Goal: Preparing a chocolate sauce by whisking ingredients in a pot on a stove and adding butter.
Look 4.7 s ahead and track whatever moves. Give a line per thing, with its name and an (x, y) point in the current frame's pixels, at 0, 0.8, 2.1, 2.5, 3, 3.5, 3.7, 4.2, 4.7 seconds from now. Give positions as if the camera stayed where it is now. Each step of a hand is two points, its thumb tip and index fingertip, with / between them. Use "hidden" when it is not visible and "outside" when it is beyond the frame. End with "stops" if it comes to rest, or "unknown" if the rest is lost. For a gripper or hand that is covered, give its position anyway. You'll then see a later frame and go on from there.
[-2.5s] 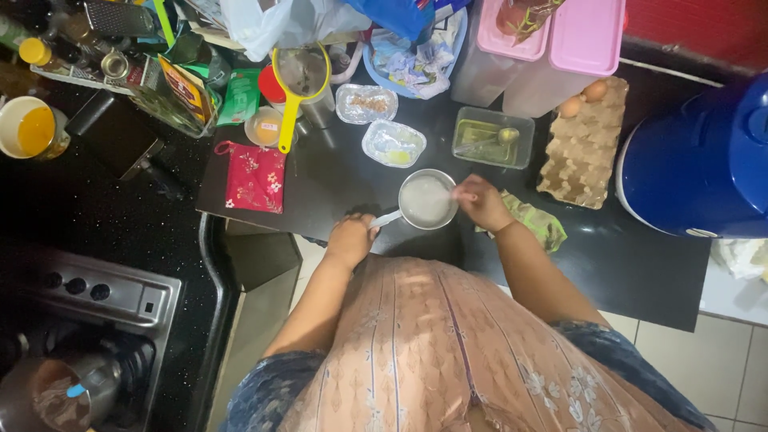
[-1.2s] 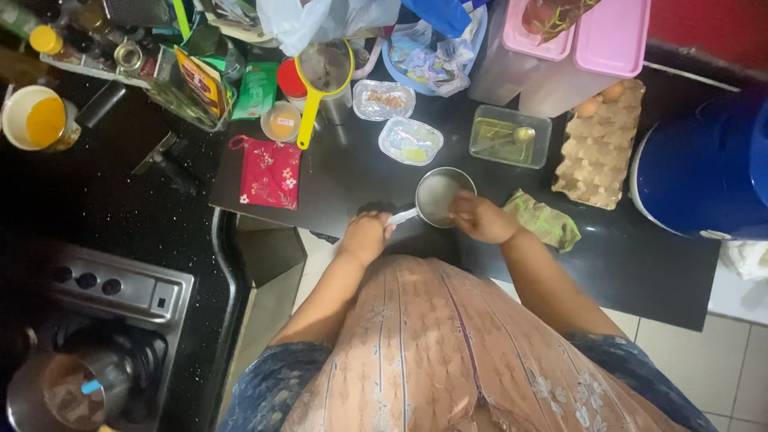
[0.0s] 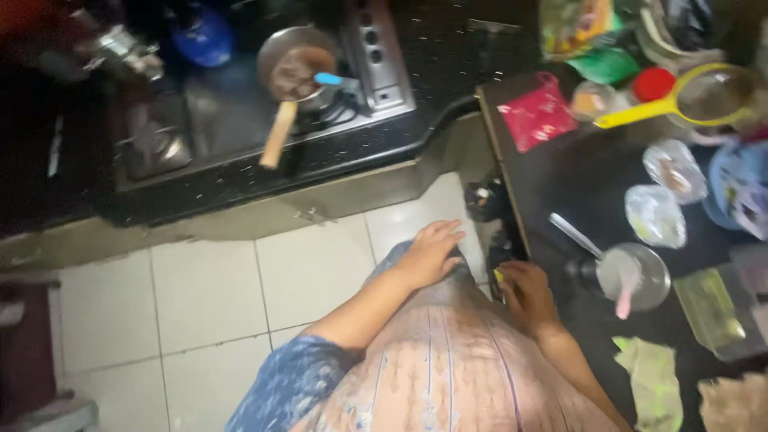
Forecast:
blue and grey handled whisk: (324, 79) (326, 107) (310, 87) (314, 75) (318, 77) (315, 77) (316, 81) (307, 83) (304, 75)
left hand: (454, 262)/(461, 235) (286, 168)/(266, 153) (292, 167)/(280, 162) (285, 165)/(273, 157) (283, 158)/(273, 163) (288, 158)/(278, 163) (290, 157)/(281, 162) stops
right hand: (506, 284)/(503, 269) (342, 126)/(359, 100) (318, 82)/(316, 78) (328, 73)/(325, 68) (329, 67)/(329, 65) (324, 68)/(325, 65) (323, 68)/(325, 66) (313, 71)/(314, 68) (307, 67)/(307, 64)

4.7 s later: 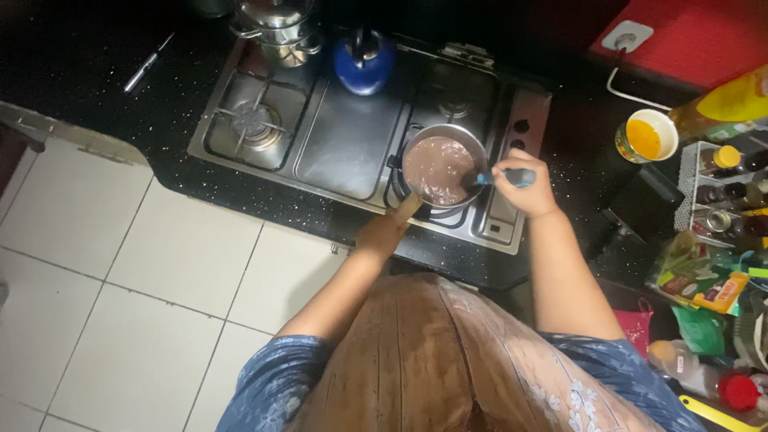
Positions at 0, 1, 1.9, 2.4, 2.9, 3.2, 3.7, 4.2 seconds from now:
blue and grey handled whisk: (482, 179) (457, 180) (460, 164) (480, 160) (496, 162) (487, 167) (503, 181) (505, 181)
right hand: (490, 174)/(491, 170) (470, 179)/(471, 174) (469, 165)/(473, 161) (477, 164)/(482, 159) (491, 151)/(496, 152) (494, 176)/(497, 171) (520, 183)/(520, 182) (522, 180)/(520, 181)

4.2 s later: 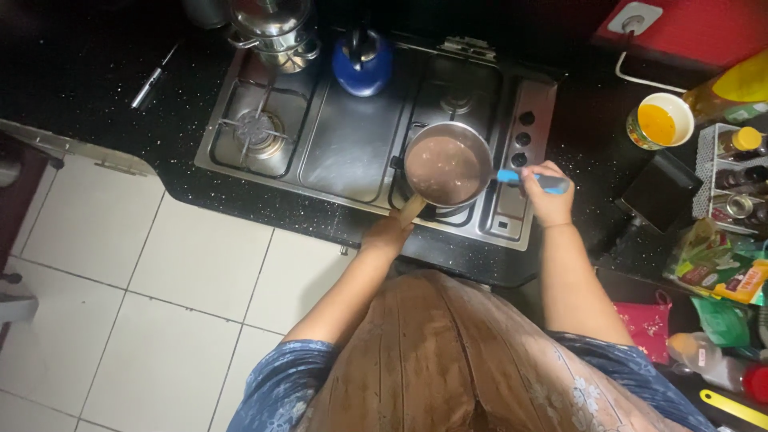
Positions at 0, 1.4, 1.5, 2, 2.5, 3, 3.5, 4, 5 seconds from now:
blue and grey handled whisk: (505, 176) (501, 184) (498, 171) (478, 160) (479, 156) (490, 162) (488, 174) (493, 176) (480, 179)
right hand: (523, 175)/(521, 176) (517, 172)/(518, 170) (512, 169)/(513, 167) (477, 158)/(479, 153) (485, 150)/(489, 149) (489, 155)/(492, 151) (490, 174)/(490, 169) (495, 167)/(495, 165) (490, 163)/(491, 161)

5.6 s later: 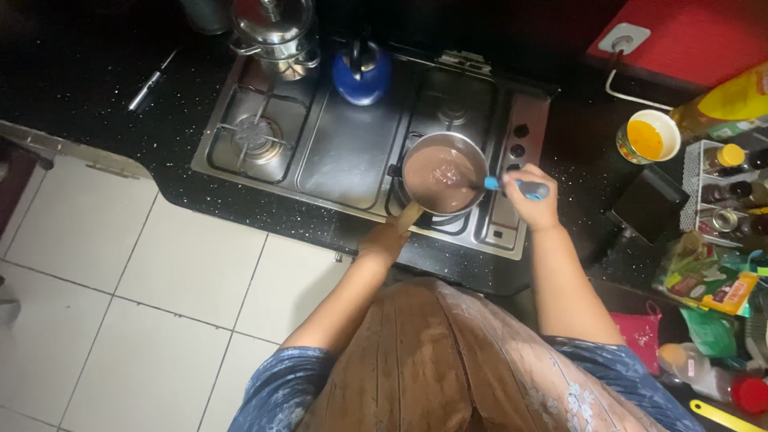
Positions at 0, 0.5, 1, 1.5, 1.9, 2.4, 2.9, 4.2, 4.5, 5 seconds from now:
blue and grey handled whisk: (491, 184) (462, 180) (467, 143) (457, 144) (450, 159) (468, 174) (456, 164) (488, 181) (496, 193) (486, 185)
right hand: (504, 180)/(504, 176) (473, 178)/(475, 174) (468, 133)/(476, 132) (453, 138)/(463, 133) (446, 152)/(455, 147) (469, 155)/(476, 156) (464, 156)/(468, 158) (498, 177)/(499, 176) (513, 186)/(509, 190) (502, 181)/(502, 180)

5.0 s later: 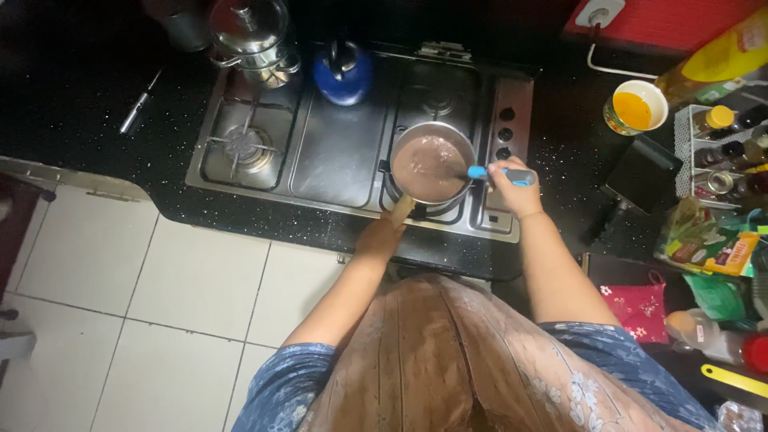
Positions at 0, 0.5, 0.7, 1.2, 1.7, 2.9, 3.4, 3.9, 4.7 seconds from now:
blue and grey handled whisk: (476, 173) (472, 174) (480, 168) (487, 168) (479, 159) (443, 150) (456, 151) (455, 152) (475, 166)
right hand: (492, 168)/(492, 167) (487, 169)/(486, 170) (495, 165)/(496, 166) (503, 167)/(503, 169) (488, 155)/(491, 153) (438, 151)/(443, 149) (451, 141)/(457, 144) (449, 151)/(454, 152) (474, 159)/(478, 159)

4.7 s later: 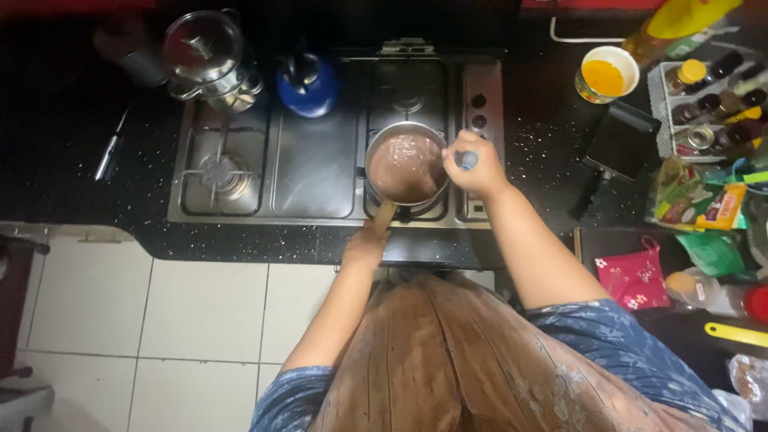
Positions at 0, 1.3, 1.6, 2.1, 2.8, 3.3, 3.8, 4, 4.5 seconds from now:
blue and grey handled whisk: (445, 162) (451, 176) (460, 184) (454, 185) (457, 185) (442, 185) (430, 192) stops
left hand: (388, 232)/(371, 226) (387, 232)/(373, 221) (388, 233)/(373, 220) (388, 233)/(373, 224) (385, 231)/(371, 224) (386, 228)/(372, 224) (396, 219)/(379, 204) (441, 204)/(437, 181) (538, 255)/(548, 245)
right hand: (442, 156)/(446, 155) (461, 175)/(462, 172) (474, 179)/(475, 179) (467, 178)/(468, 179) (470, 185)/(473, 183) (457, 202)/(464, 183) (503, 236)/(513, 226) (535, 275)/(538, 278) (635, 298)/(634, 294)

